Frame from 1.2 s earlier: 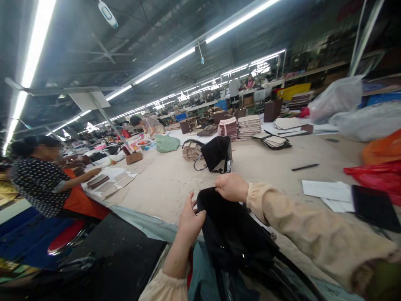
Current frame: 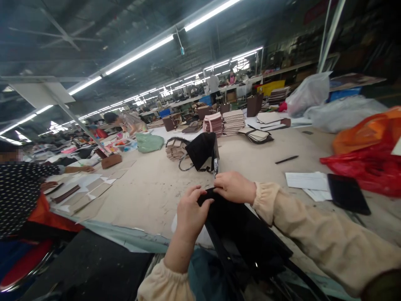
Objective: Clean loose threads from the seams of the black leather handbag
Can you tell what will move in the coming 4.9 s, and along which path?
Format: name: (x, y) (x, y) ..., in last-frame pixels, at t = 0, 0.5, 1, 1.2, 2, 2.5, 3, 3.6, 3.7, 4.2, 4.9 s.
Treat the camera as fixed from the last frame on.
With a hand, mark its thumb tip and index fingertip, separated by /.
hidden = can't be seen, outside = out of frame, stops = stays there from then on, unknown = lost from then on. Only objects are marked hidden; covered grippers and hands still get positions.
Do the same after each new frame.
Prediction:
black leather handbag: (244, 237) (245, 233) (246, 228) (247, 227) (248, 228) stops
left hand: (210, 200)/(208, 195) (210, 192)/(213, 193) (209, 193)/(213, 196) (211, 192)/(216, 194) (212, 195)/(208, 187) (211, 193)/(210, 187) (211, 190)/(212, 188) (210, 188)/(212, 187) (211, 188)/(213, 186) (213, 188)/(215, 187) (212, 193)/(208, 184)
right hand: (215, 190)/(220, 191) (216, 189)/(221, 190) (218, 188)/(212, 184) (217, 188)/(213, 190) (215, 188)/(216, 189) (214, 188)/(215, 188) (214, 186)/(218, 185) (219, 188)/(216, 187) (218, 187)/(215, 187) (218, 185)/(222, 188) (219, 187)/(216, 188)

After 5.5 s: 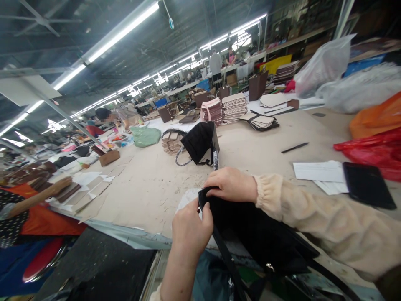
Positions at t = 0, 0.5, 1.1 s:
left hand: (206, 205)/(206, 204) (200, 199)/(200, 211) (196, 198)/(196, 207)

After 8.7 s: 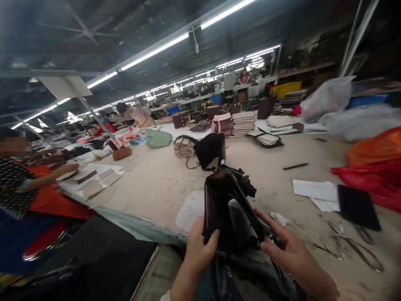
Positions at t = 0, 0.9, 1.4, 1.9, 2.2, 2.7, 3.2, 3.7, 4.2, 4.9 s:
black leather handbag: (231, 216) (238, 230) (242, 227) (242, 227) (242, 228) (244, 228) (243, 227) (242, 225) (241, 222) (239, 220)
left hand: (216, 229)/(215, 219) (214, 236)/(216, 219) (218, 232)/(218, 213) (221, 235)/(223, 220) (222, 236)/(222, 217) (218, 237)/(217, 221) (216, 235)/(217, 221) (216, 232)/(218, 221) (212, 228)/(215, 222) (210, 224)/(210, 219)
right hand: (264, 239)/(259, 211) (223, 234)/(215, 226) (223, 224)/(223, 224) (214, 224)/(218, 219) (220, 214)/(220, 214) (225, 222)/(225, 224) (220, 217)/(227, 218) (220, 215)/(227, 216) (226, 209)/(229, 210) (223, 203)/(228, 203)

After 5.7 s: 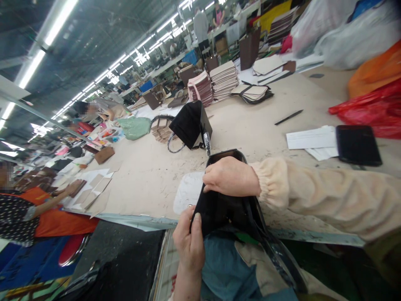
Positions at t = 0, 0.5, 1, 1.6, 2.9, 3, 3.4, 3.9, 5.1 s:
black leather handbag: (229, 203) (229, 203) (230, 199) (230, 199) (212, 194) (213, 195) (214, 195) (215, 195) (217, 192)
left hand: (197, 216)/(198, 208) (202, 212)/(203, 207) (199, 212)/(201, 213) (201, 213)/(203, 215) (188, 191)/(185, 180) (188, 191)/(185, 180) (188, 192)/(189, 189) (188, 190)/(188, 200) (196, 173)/(192, 184)
right hand: (205, 189)/(213, 185) (203, 187)/(212, 183) (209, 180)/(213, 177) (208, 180)/(200, 169) (196, 173)/(198, 168) (196, 173)/(200, 169) (194, 172)/(198, 167) (194, 171)/(198, 166) (201, 163)/(202, 160)

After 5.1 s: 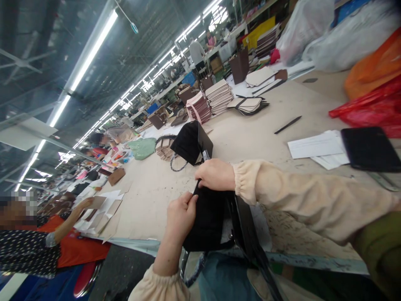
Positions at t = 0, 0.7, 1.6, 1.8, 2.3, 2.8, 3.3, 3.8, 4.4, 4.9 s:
left hand: (196, 197)/(192, 209) (195, 197)/(192, 209) (199, 186)/(198, 195) (199, 186)/(198, 195) (200, 185)/(197, 195) (203, 186)/(201, 196) (205, 186)/(204, 197) (207, 185)/(204, 190) (205, 181)/(204, 188) (205, 182)/(205, 189)
right hand: (199, 185)/(201, 182) (201, 184)/(201, 181) (204, 182)/(202, 178) (210, 175)/(208, 169) (207, 175)/(212, 173) (206, 173)/(211, 171) (206, 174)/(208, 165) (205, 173)/(211, 171) (203, 174)/(205, 173) (202, 172)/(207, 174)

